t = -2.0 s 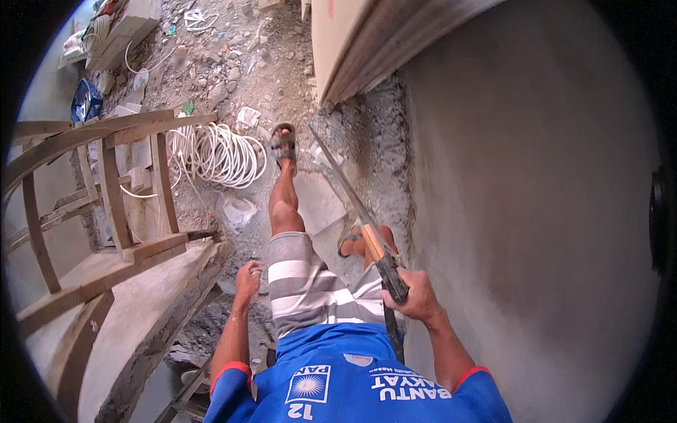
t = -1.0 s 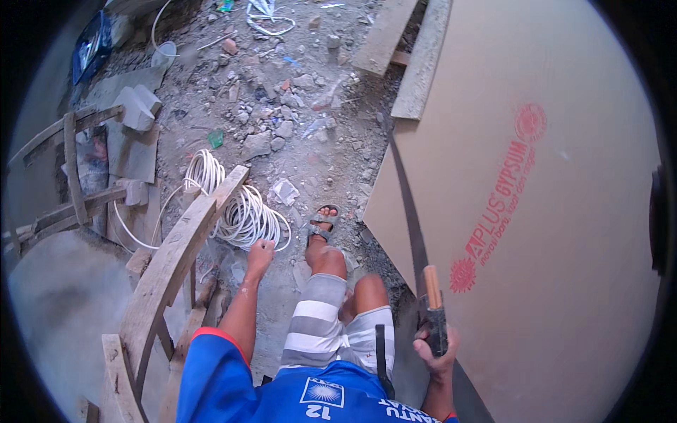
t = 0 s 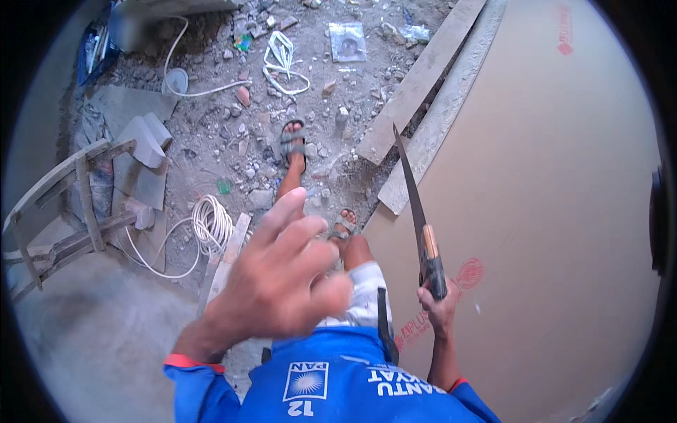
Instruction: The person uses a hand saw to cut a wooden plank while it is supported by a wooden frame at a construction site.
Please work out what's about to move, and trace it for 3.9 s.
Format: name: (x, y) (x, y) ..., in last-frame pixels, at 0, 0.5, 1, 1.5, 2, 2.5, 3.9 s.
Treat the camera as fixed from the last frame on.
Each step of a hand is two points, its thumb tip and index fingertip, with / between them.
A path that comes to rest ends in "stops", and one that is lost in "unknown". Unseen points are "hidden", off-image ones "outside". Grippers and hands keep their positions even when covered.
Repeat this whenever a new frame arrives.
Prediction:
hand saw with black and wooden handle: (420, 217) (413, 114) (433, 57) outside outside outside hidden
right hand: (417, 289)/(425, 289) (430, 194)/(441, 198) (461, 120)/(471, 126) (509, 24)/(515, 28) outside outside unknown

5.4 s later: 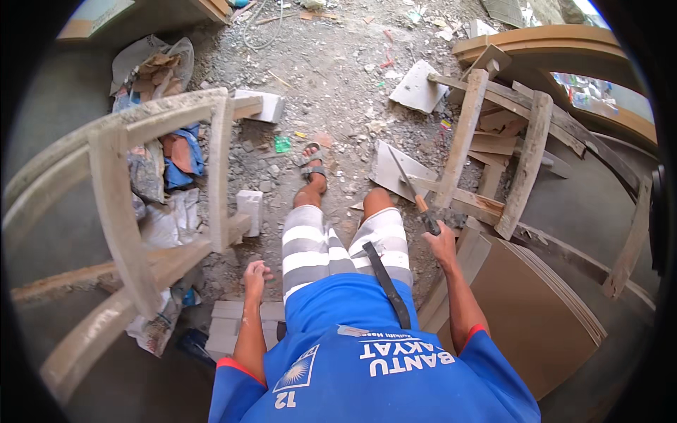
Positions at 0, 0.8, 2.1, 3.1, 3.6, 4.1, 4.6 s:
hand saw with black and wooden handle: (415, 194) (435, 168) outside outside hidden hidden hidden
left hand: (262, 265)/(264, 262) (245, 122)/(247, 126) outside unknown
right hand: (427, 235)/(432, 229) (436, 178)/(437, 180) outside unknown

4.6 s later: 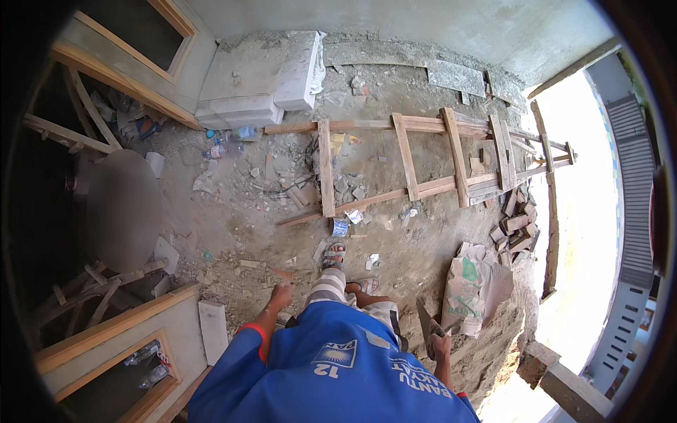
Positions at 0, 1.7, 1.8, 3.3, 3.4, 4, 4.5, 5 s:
hand saw with black and wooden handle: (428, 328) hidden hidden (415, 239) (415, 237) (414, 219) (404, 261) (406, 256)
left hand: (289, 284)/(290, 285) (346, 222)/(335, 237) (342, 229)/(332, 242) (287, 292)/(286, 294) (286, 291)/(285, 292) (280, 281)/(283, 283) (240, 237)/(243, 238) (270, 219)/(271, 222)
right hand: (432, 334)/(429, 334) (451, 251)/(451, 253) (445, 246)/(445, 248) (428, 238)/(428, 239) (428, 237)/(428, 237) (413, 224)/(414, 226) (404, 260)/(402, 259) (413, 258)/(408, 260)

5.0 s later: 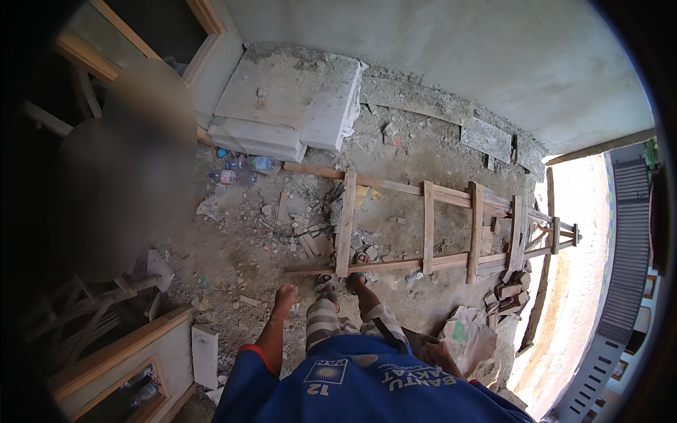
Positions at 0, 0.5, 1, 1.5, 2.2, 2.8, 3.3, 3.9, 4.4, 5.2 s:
hand saw with black and wooden handle: (420, 345) (431, 315) (413, 307) (381, 275) (354, 336) (351, 342) (315, 304) (306, 316) (313, 315) (322, 335)
long wooden ladder frame: (453, 231) (453, 231) (453, 231) (453, 231) (453, 231) (453, 231) (453, 231) (451, 234) (458, 245) (447, 265)
left hand: (294, 287)/(293, 287) (284, 306)/(284, 304) (273, 298)/(274, 299) (250, 199)/(251, 201) (257, 221)/(257, 221) (276, 221)/(275, 222) (305, 197)/(305, 191) (327, 184)/(336, 178) (332, 191)/(339, 182) (344, 218)/(341, 207)
right hand: (425, 348)/(421, 348) (435, 316)/(438, 322) (419, 306)/(421, 312) (378, 291)/(383, 297) (344, 344)/(345, 350) (340, 351)/(340, 359) (300, 320)/(305, 328) (280, 331)/(284, 334) (286, 330)/(289, 341) (297, 363)/(298, 368)

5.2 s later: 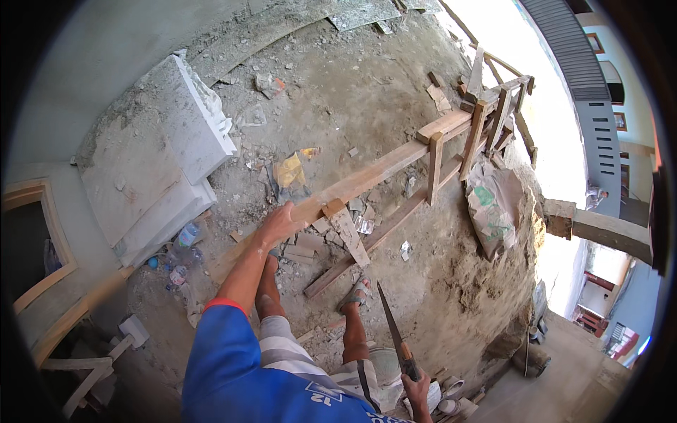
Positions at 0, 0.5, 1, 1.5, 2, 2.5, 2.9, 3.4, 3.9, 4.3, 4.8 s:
hand saw with black and wooden handle: (396, 334) (412, 332) (448, 329) (434, 318) (419, 314) (415, 318) (417, 315) (419, 313) (414, 313) stops
long wooden ladder frame: (438, 164) (454, 183) (472, 208) (472, 215) (473, 219) (468, 214) (468, 219) (469, 218) (468, 213) stops
left hand: (306, 223)/(290, 213) (327, 232)/(310, 230) (347, 249)/(332, 250) (355, 257)/(341, 254) (356, 260)/(342, 258) (348, 261)/(333, 258) (355, 261)/(336, 259) (357, 262)/(336, 259) (355, 262)/(334, 259) (358, 265)/(337, 265) (355, 265)/(337, 265)
right hand: (403, 376)/(407, 377) (421, 378)/(422, 376) (467, 378)/(468, 373) (455, 363)/(456, 359) (442, 357)/(445, 352) (435, 360)/(438, 355) (439, 358)/(442, 354) (441, 356)/(443, 353) (436, 355)/(438, 349) (436, 356)/(440, 331) (435, 359)/(440, 334)

